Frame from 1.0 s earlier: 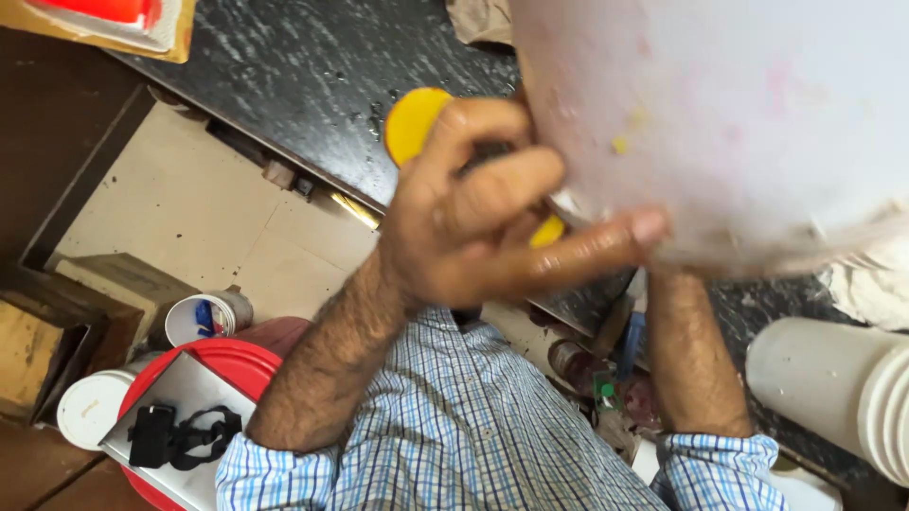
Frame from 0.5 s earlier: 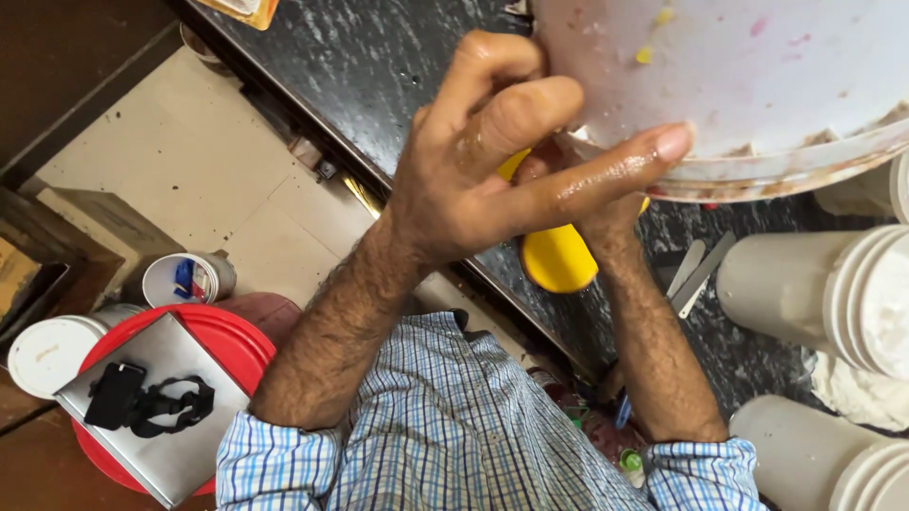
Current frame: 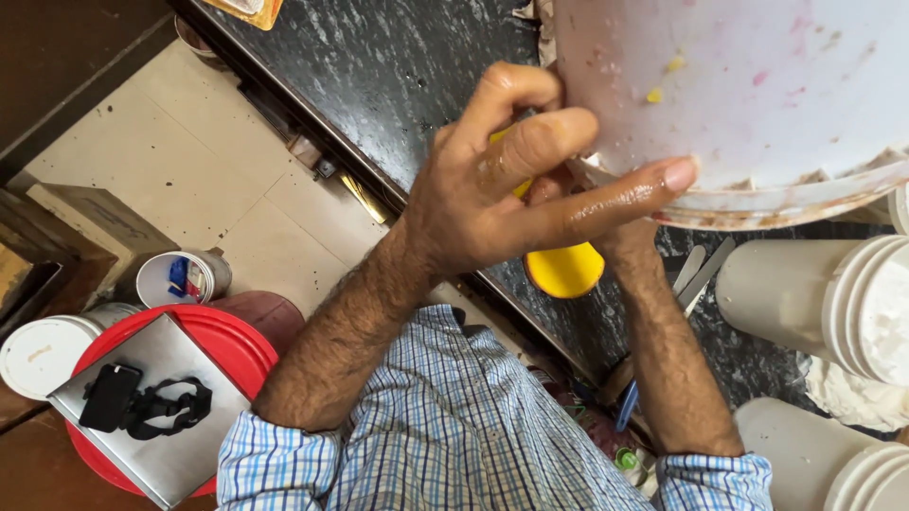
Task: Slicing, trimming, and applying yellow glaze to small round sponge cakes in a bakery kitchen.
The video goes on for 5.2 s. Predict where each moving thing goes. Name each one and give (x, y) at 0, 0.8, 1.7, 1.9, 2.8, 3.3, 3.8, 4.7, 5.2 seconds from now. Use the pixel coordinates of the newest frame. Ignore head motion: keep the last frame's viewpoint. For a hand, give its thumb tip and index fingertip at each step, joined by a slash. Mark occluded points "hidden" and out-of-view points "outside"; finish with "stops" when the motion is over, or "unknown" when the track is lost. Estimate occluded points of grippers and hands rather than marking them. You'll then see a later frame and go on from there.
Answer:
stained white plastic bucket: (739, 97) (732, 130) (742, 175) (734, 139) outside outside hidden hidden hidden
small pink scoop: hidden hidden (640, 313) (668, 313) outside outside hidden hidden hidden
brown cloth: (614, 41) (614, 41) (614, 41) (614, 41) (614, 41) (614, 41) (614, 41) (575, 14) (565, 49)
wooden-handled palette knife: (696, 287) (696, 287) (696, 287) (696, 287) (696, 287) (696, 287) (696, 287) (657, 317) (641, 321)
left hand: (580, 158)/(669, 185) (615, 190)/(696, 215) (642, 251)/(702, 263) (636, 241)/(685, 208) (591, 507)/(619, 484) unknown

